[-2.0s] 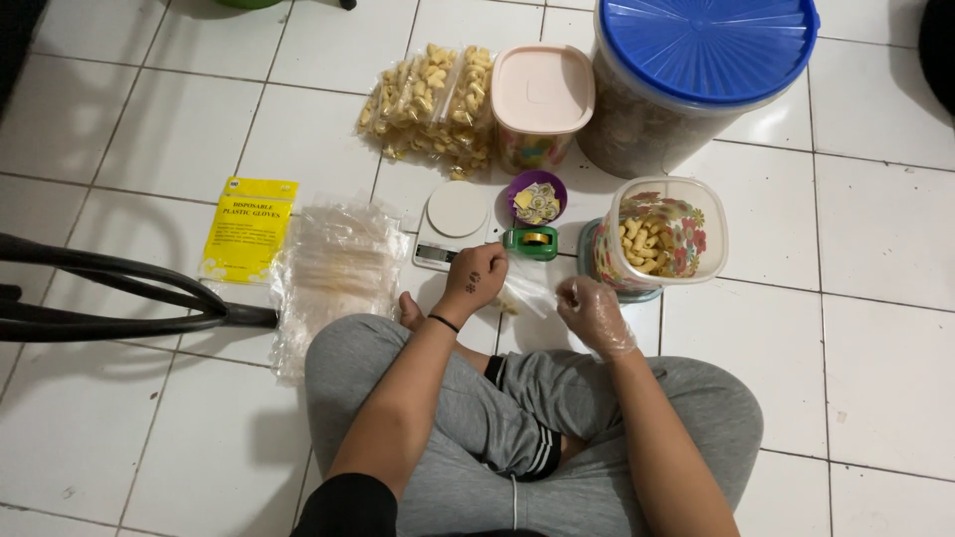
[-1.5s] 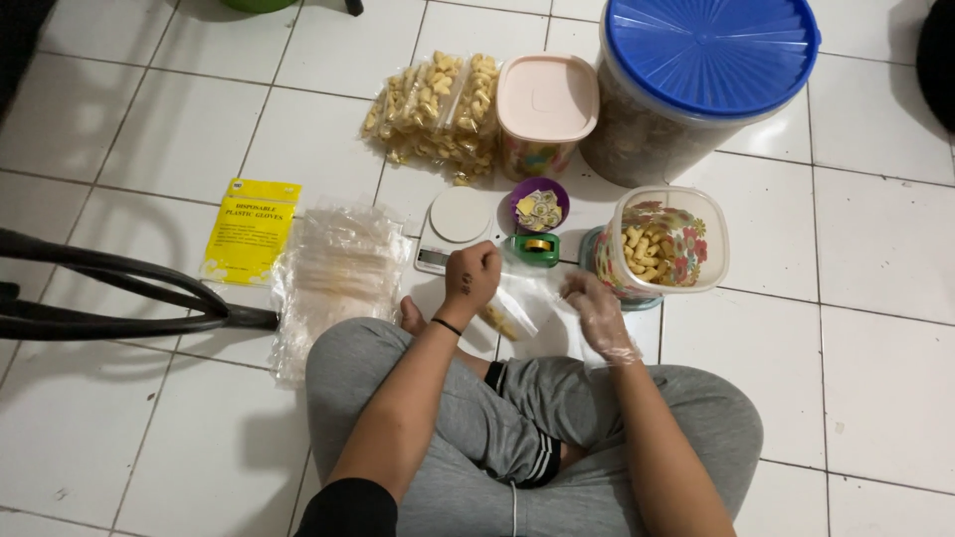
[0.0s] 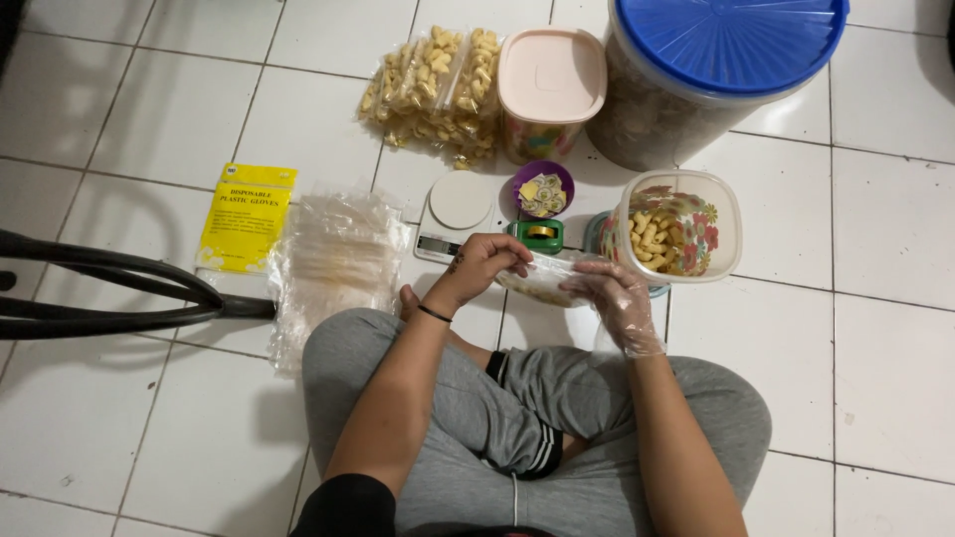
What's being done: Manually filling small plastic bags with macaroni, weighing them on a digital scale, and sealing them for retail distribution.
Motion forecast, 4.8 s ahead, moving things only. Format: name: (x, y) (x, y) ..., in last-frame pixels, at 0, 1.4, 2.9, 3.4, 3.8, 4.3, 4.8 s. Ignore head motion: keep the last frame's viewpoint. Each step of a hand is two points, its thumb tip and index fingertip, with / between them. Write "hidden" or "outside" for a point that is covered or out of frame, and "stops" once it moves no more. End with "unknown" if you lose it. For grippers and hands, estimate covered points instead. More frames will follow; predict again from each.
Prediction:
small clear plastic bag of macaroni: (546, 282) (549, 273) (551, 278) (542, 282) (539, 284) (536, 306) (540, 307)
left hand: (516, 258)/(532, 257) (515, 248)/(523, 242) (518, 264)/(524, 247) (515, 255)/(525, 247) (518, 263)/(524, 256) (534, 294)/(539, 286) (530, 287)/(538, 281)
right hand: (593, 278)/(580, 265) (575, 273)/(577, 269) (582, 277)/(590, 258) (590, 275)/(590, 267) (579, 280)/(584, 268) (569, 299)/(568, 292) (565, 294)/(562, 289)

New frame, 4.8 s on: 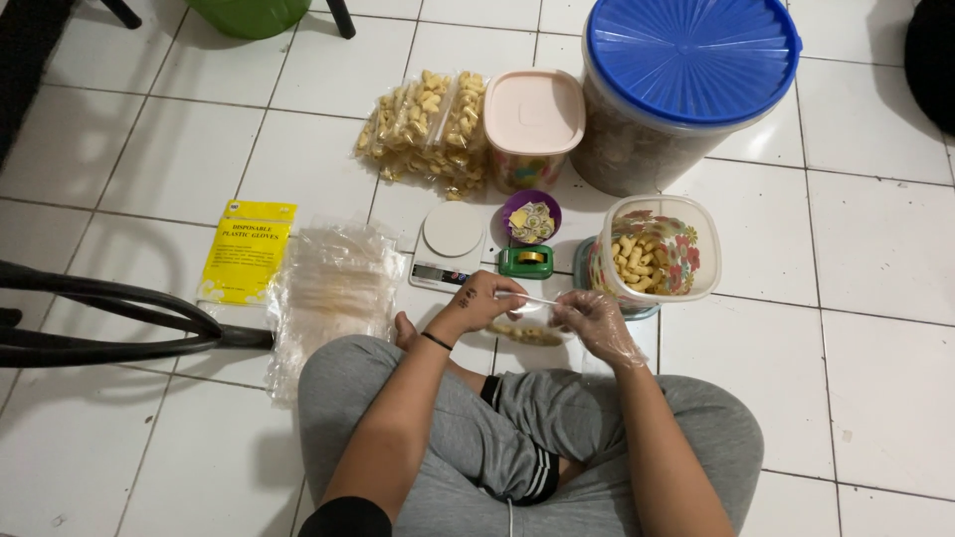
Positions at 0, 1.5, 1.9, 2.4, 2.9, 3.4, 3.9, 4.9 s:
small clear plastic bag of macaroni: (530, 324) (533, 309) (534, 309) (531, 308) (521, 319) (522, 315) (520, 306) (518, 305)
left hand: (519, 305)/(527, 299) (503, 285)/(515, 275) (510, 286)/(512, 273) (507, 293)/(512, 280) (511, 309)/(516, 301) (509, 270)/(507, 257) (507, 254)/(504, 264) (513, 256)/(507, 260)
right hand: (553, 311)/(551, 306) (563, 301)/(558, 289) (562, 300)/(562, 290) (557, 303)/(558, 291) (542, 317)/(541, 308) (554, 310)/(538, 265) (554, 297)/(529, 260) (545, 296)/(522, 269)

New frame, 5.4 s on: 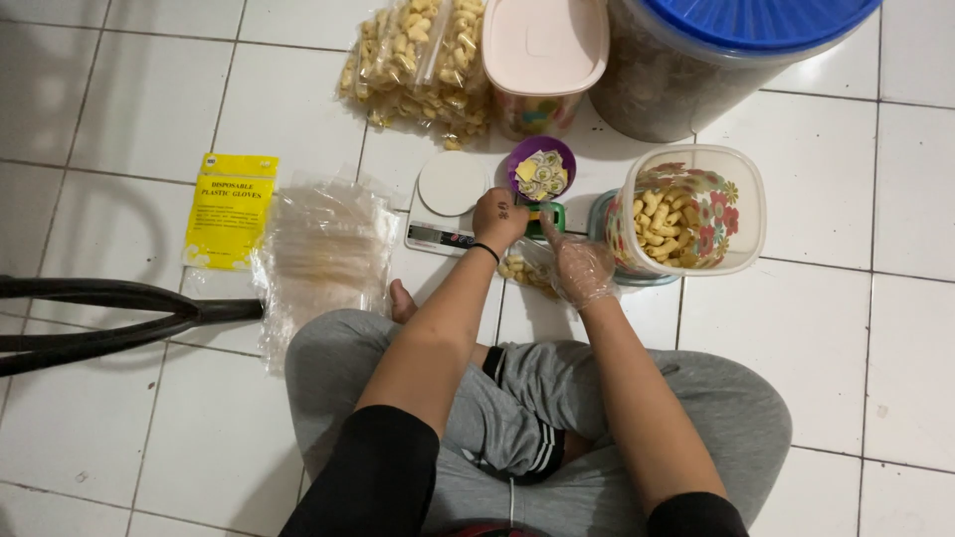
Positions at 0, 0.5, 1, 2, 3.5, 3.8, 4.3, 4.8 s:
small clear plastic bag of macaroni: (530, 265) (526, 264) (524, 263) (525, 264) (549, 266) (549, 268) (549, 275) (553, 285)
left hand: (518, 203)/(516, 214) (501, 216)/(504, 218) (494, 219)/(500, 220) (490, 203)/(498, 204) (541, 256)/(538, 250) (538, 251)/(538, 244) (540, 253)/(535, 260) (539, 263)/(542, 257)
right hand: (567, 263)/(544, 216) (547, 264)/(541, 220) (556, 262)/(542, 217) (555, 263)/(542, 215) (558, 262)/(558, 249) (558, 262)/(557, 248) (554, 267)/(555, 258) (555, 271)/(554, 260)

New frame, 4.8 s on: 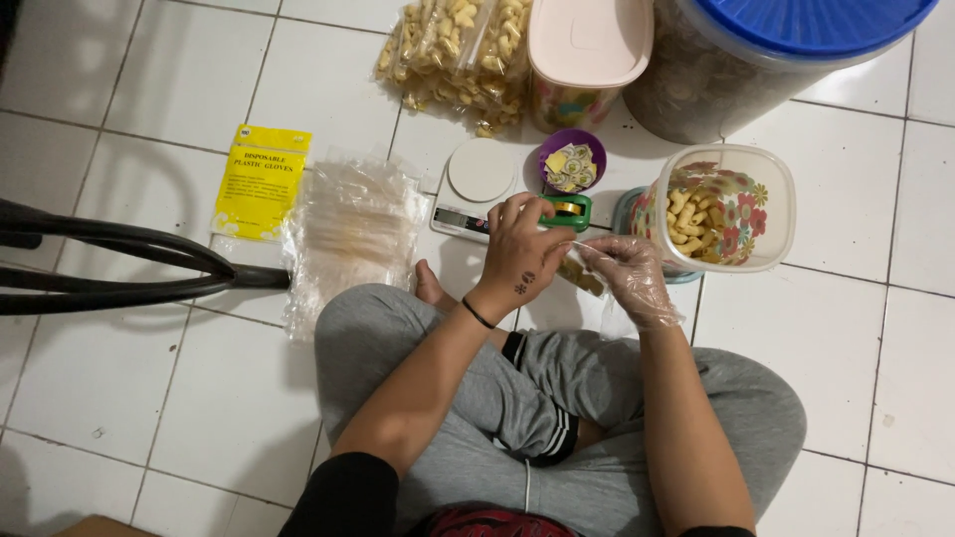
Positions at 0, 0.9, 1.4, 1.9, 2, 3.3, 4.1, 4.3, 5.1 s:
small clear plastic bag of macaroni: (577, 267) (558, 281) (559, 264) (561, 260) (559, 256) (551, 250) (465, 0) (466, 18) hidden
left hand: (567, 244)/(570, 238) (556, 259)/(559, 265) (543, 230)/(558, 224) (542, 236)/(554, 225) (540, 232)/(550, 217) (518, 239)/(523, 234) (481, 14)/(491, 6) (493, 48)/(499, 22) (344, 240)/(337, 217)
right hand: (580, 254)/(580, 243) (567, 269)/(568, 259) (604, 249)/(601, 236) (600, 252)/(602, 237) (597, 254)/(601, 237) (590, 240)/(598, 224) (570, 227)/(568, 221) (567, 226)/(566, 219) (463, 262)/(462, 244)

